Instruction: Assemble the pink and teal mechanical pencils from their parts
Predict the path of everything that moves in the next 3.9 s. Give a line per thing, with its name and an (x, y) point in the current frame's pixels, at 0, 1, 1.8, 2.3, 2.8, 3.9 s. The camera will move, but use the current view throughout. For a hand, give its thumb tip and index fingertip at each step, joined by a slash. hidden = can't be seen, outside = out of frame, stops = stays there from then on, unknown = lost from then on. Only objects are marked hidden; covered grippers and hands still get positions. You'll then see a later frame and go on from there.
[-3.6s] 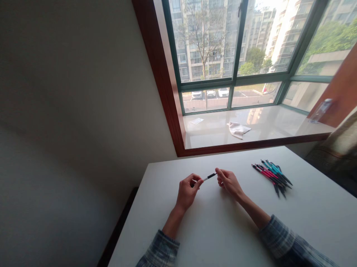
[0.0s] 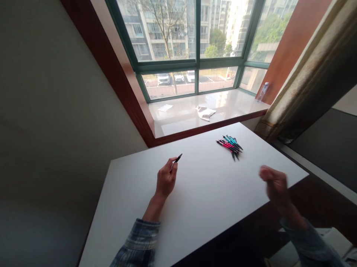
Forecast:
white pencil barrel with black end: (173, 165) (169, 167) (159, 163) (161, 163) (167, 164) hidden
black pencil grip sleeve: (177, 159) (171, 161) (159, 156) (162, 155) (169, 154) (168, 154)
small metal pencil tip: (181, 155) (176, 160) (172, 161) stops
left hand: (176, 164)/(179, 160) (171, 164)/(177, 165) (160, 160)/(164, 164) (163, 163)/(164, 161) (168, 164)/(171, 170) (168, 162)/(171, 170)
right hand: (264, 171)/(270, 183) (176, 158)/(176, 159) (174, 160)/(171, 160) (172, 161)/(177, 165) (171, 158)/(172, 162) (171, 158)/(171, 148)

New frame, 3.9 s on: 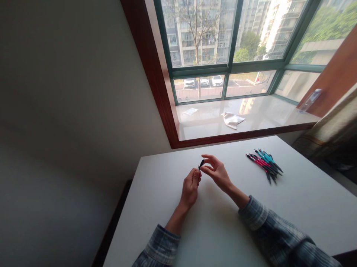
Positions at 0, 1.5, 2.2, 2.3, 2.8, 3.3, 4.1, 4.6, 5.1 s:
white pencil barrel with black end: hidden (203, 179) (190, 175) (189, 176) (190, 176) (196, 174) (174, 170) stops
black pencil grip sleeve: (202, 164) (225, 150) (208, 169) (205, 170) (201, 172) stops
thin pencil lead tube: hidden (205, 169) (189, 159) (188, 159) (190, 160) (208, 160) (195, 178) (194, 186) (196, 179)
left hand: (198, 171)/(200, 180) (205, 174)/(208, 175) (190, 167)/(194, 168) (190, 167)/(193, 168) (191, 167)/(195, 168) (202, 173)/(203, 177) (182, 165)/(182, 169) stops
right hand: (203, 167)/(203, 156) (223, 150)/(223, 145) (210, 173)/(205, 164) (206, 174)/(202, 161) (202, 174)/(200, 160) (210, 158)/(207, 158) (196, 182)/(195, 183) (200, 191)/(195, 195) (195, 186)/(195, 190)

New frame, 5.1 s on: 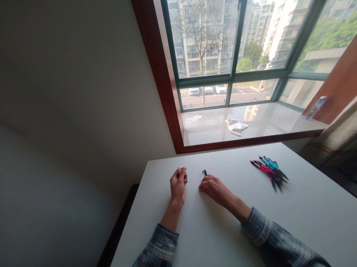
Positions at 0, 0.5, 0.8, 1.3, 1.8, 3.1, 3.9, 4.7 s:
white pencil barrel with black end: (179, 171) (181, 171) (190, 175) (194, 178) hidden (214, 163) (214, 178) (209, 183)
left hand: (187, 168)/(186, 172) (189, 168)/(190, 172) (199, 172)/(200, 176) (201, 174)/(204, 178) (194, 170)/(198, 170) (204, 177)/(202, 176) (199, 182)/(202, 183) (204, 183)/(207, 182)
right hand: (200, 189)/(200, 192) (203, 186)/(202, 189) (205, 181)/(198, 173) (206, 179)/(200, 172) (206, 176)/(202, 172) (218, 164)/(220, 165) (219, 182)/(213, 179) (212, 184)/(207, 181)

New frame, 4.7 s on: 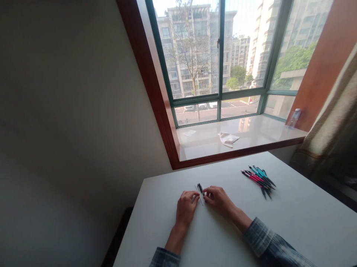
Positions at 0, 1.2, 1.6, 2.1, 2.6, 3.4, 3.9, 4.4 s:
left hand: (198, 196)/(201, 195) (201, 193)/(198, 185) (204, 203)/(195, 182) (201, 203)/(197, 183) (200, 204)/(197, 183) (200, 204)/(198, 184) (180, 184)/(178, 200) (183, 185)/(184, 198)
right hand: (206, 197)/(202, 194) (203, 188)/(202, 188) (200, 192)/(197, 194) (201, 192)/(197, 193) (208, 190)/(205, 188) (207, 192)/(203, 190) (245, 170)/(252, 183) (269, 177)/(274, 183)

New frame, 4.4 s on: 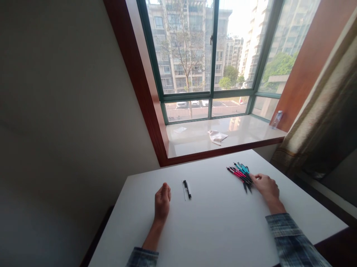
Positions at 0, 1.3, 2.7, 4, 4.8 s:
dark teal mechanical pencil: (252, 178) (191, 194) (186, 192) (179, 191) (178, 192)
black pencil grip sleeve: hidden (192, 205) (190, 187) (184, 184) (182, 184)
small metal pencil tip: hidden (192, 210) (192, 183) (191, 181) (190, 180)
left hand: (166, 183)/(167, 197) (194, 195)/(190, 187) (187, 188)/(191, 194) (183, 190)/(182, 190) (182, 189)/(181, 190)
right hand: (251, 174)/(255, 179) (190, 185)/(189, 186) (192, 183)/(190, 183) (191, 180)/(195, 186) (196, 179)/(190, 178)

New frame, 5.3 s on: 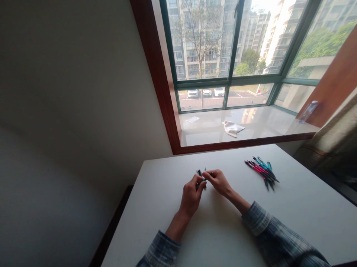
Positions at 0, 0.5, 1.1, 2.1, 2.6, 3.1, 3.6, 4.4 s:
dark teal mechanical pencil: (199, 183) (200, 179) (202, 180) (199, 188) (200, 188) (201, 188) (202, 190) (198, 185)
black pencil grip sleeve: (204, 178) (204, 173) (205, 172) (202, 174) (203, 175) (204, 174) (205, 169) (212, 172)
left hand: (206, 181)/(205, 184) (202, 178)/(204, 184) (203, 177)/(207, 182) (200, 179)/(206, 184) (201, 179)/(207, 184) (201, 179)/(207, 185) (203, 181)/(210, 189) (197, 176)/(202, 180)
right hand: (202, 174)/(211, 184) (204, 174)/(203, 175) (206, 174)/(203, 161) (204, 177)/(201, 164) (205, 177)/(203, 167) (204, 177)/(204, 167) (207, 170)/(204, 157) (212, 175)/(209, 170)

